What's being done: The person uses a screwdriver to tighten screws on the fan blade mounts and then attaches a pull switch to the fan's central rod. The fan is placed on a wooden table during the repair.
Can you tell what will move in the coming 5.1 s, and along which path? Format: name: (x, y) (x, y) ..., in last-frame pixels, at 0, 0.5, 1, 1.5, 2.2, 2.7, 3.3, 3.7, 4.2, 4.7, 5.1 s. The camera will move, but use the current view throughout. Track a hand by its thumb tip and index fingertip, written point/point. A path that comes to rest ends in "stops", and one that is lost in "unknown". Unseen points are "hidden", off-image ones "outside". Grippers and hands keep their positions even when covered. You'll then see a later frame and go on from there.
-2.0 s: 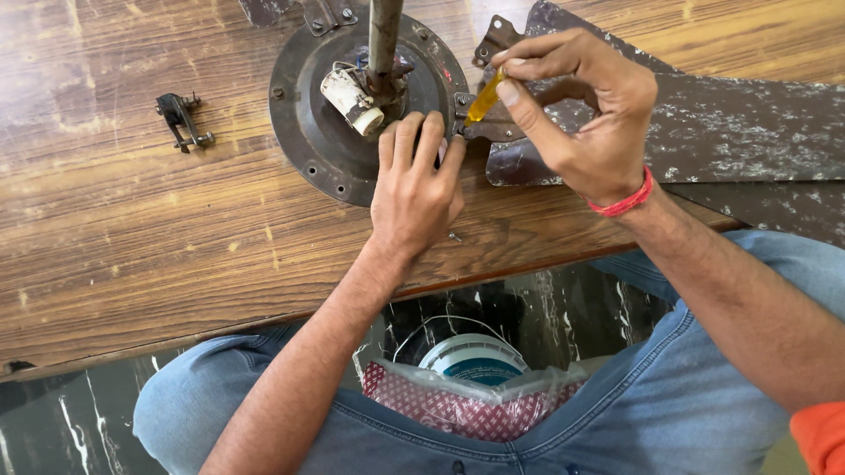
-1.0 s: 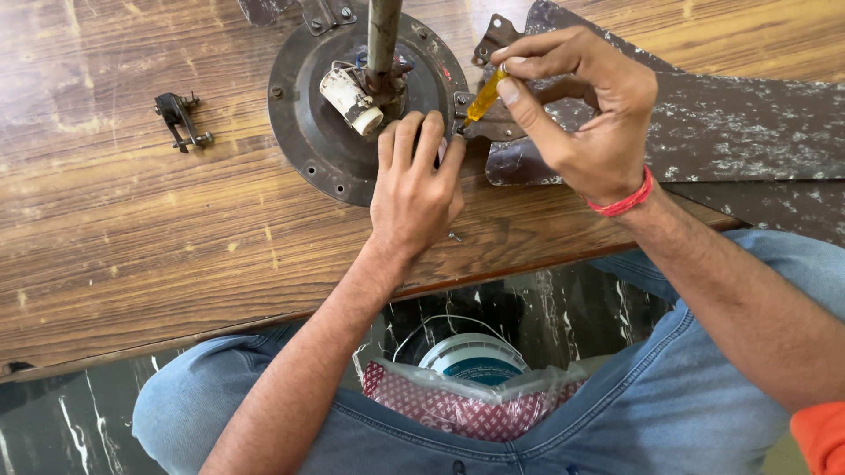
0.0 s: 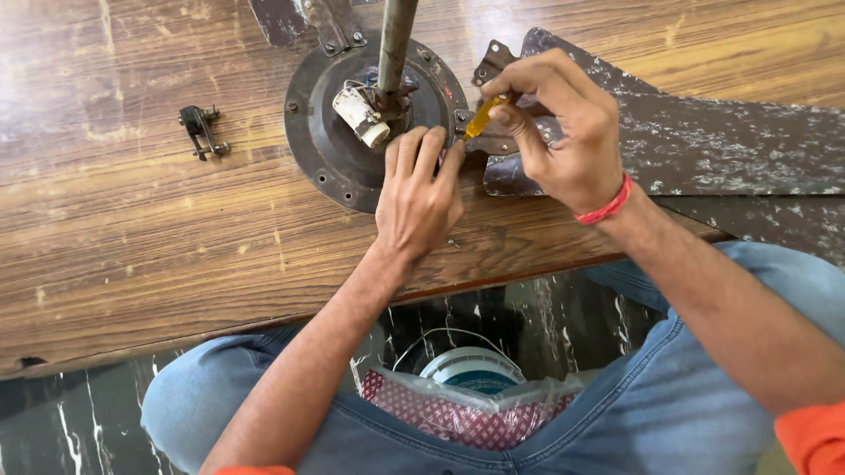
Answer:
yellow screwdriver: (482, 117) (484, 116) (516, 198) (507, 202) (497, 205) (497, 193) (520, 174) (512, 168) (507, 175) stops
ceiling fan motor with rod and blades: (376, 124) (376, 124) (378, 137) (387, 129) (390, 131) (392, 121) (389, 112) (386, 112) (388, 113) (392, 107) (392, 107)
left hand: (450, 177)/(456, 142) (429, 149)/(434, 118) (407, 129)/(349, 67) (406, 124)/(381, 75) (412, 138)/(368, 97) (427, 133)/(377, 86) (460, 162)/(345, 97) (459, 148)/(342, 82) (442, 118)/(342, 65) (202, 88)/(182, 88) (171, 94)/(170, 94)
right hand: (494, 105)/(491, 89) (496, 97)/(496, 82) (540, 151)/(516, 140) (466, 213)/(450, 216) (468, 203)/(461, 175) (471, 205)/(461, 164) (481, 186)/(481, 128) (475, 180)/(475, 110) (468, 188)/(467, 119) stops

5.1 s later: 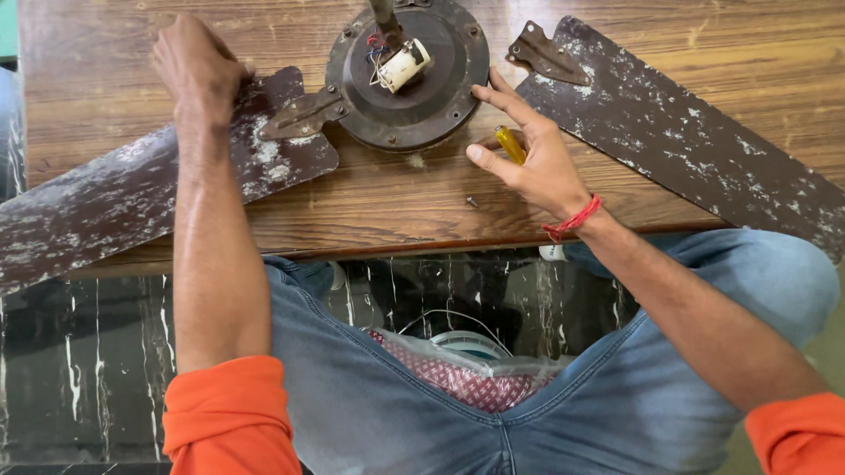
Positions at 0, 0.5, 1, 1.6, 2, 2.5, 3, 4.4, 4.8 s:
yellow screwdriver: (510, 144) (512, 143) (514, 146) (514, 146) (515, 144) (514, 141) (514, 141) (522, 141) (588, 78)
brown speckled fan blade: (689, 133) (689, 133) (689, 133) (689, 133) (689, 133) (689, 133) (689, 133) (689, 133) (704, 155)
black metal shackle clamp: hidden hidden (397, 192) (428, 211) stops
long metal bolt: (262, 83) (262, 83) (262, 83) (262, 83) (262, 83) (256, 82) (252, 82) (443, 198) (443, 198)
right hand: (471, 156)/(475, 92) (474, 154)/(475, 93) (475, 154)/(476, 95) (475, 155)/(477, 93) (477, 154)/(478, 93) (476, 154)/(483, 83) (474, 152)/(489, 78) (482, 148)/(499, 76) (555, 82)/(562, 61)

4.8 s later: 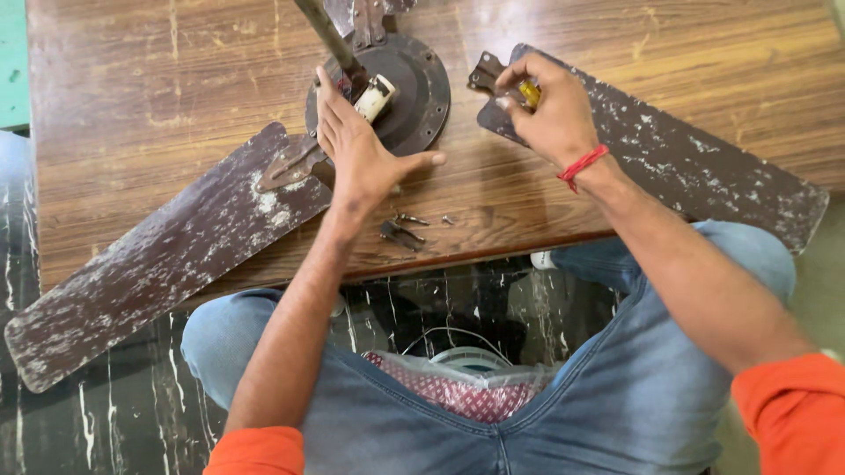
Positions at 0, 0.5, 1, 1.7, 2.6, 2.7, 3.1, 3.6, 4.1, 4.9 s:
yellow screwdriver: (528, 94) (516, 77) (508, 84) (472, 109) (475, 108) stops
ceiling fan motor with rod and blades: (378, 100) (379, 89) (375, 83) stops
brown speckled fan blade: (656, 152) (664, 139) (626, 135) (591, 126) (608, 129) (608, 131) (603, 127) stops
left hand: (443, 155)/(319, 67) (433, 141)/(333, 59) (429, 137)/(345, 50) (430, 128)/(344, 49) (427, 124)/(364, 37) (426, 124)/(368, 40) (424, 119)/(358, 40) (423, 113)/(358, 41) (423, 108)/(352, 35) (427, 108)/(356, 38)
right hand: (498, 100)/(503, 81) (484, 96)/(500, 48) (474, 94)/(479, 52) (439, 126)/(439, 81) (445, 122)/(445, 79) stops

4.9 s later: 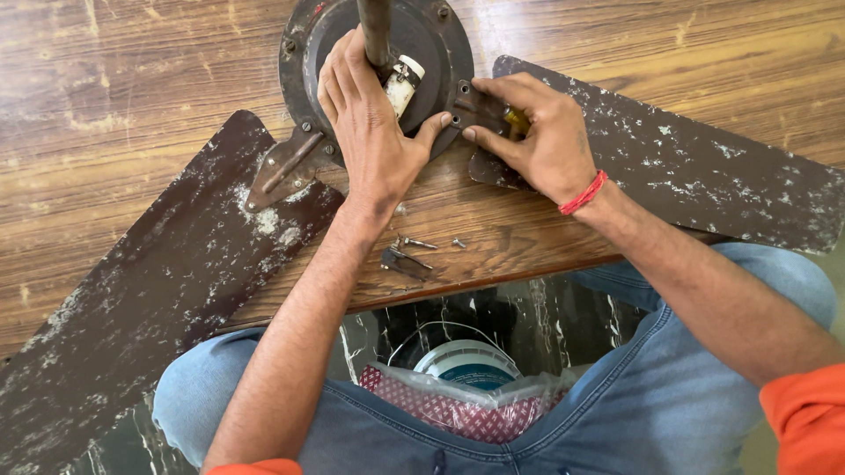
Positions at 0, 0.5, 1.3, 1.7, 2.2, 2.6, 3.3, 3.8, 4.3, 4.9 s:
yellow screwdriver: (516, 120) (512, 118) (515, 119) (499, 160) (515, 131) (530, 106) (517, 89) (511, 93) (518, 82) (507, 48)
small silver screw: (458, 243) (458, 243) (458, 243) (458, 243) (467, 173) (475, 109) (463, 83) stops
right hand: (469, 138)/(473, 84) (468, 135)/(472, 82) (472, 135)/(474, 81) (466, 169)/(464, 159) (470, 250)/(458, 236) (485, 117)/(486, 109) (478, 85)/(475, 79) (472, 91)/(469, 78) (469, 86)/(481, 71) (515, 38)/(517, 21)

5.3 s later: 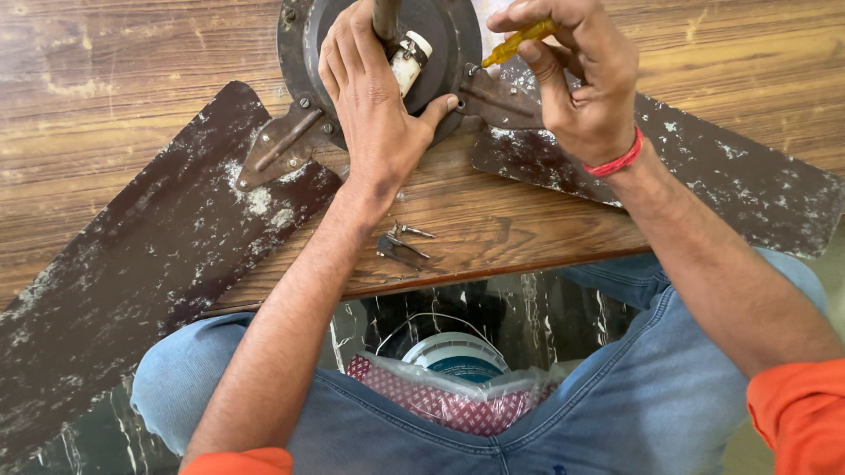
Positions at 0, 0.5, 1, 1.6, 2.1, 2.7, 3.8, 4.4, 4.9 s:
yellow screwdriver: (512, 46) (505, 52) (498, 54) stops
right hand: (517, 40)/(520, 13) (511, 47)/(501, 20) (505, 51)/(520, 27) (499, 54)/(507, 40) (508, 54)/(514, 44) (504, 58)/(519, 50) (502, 59)/(522, 48) (504, 52)/(528, 42) (506, 54)/(527, 44)

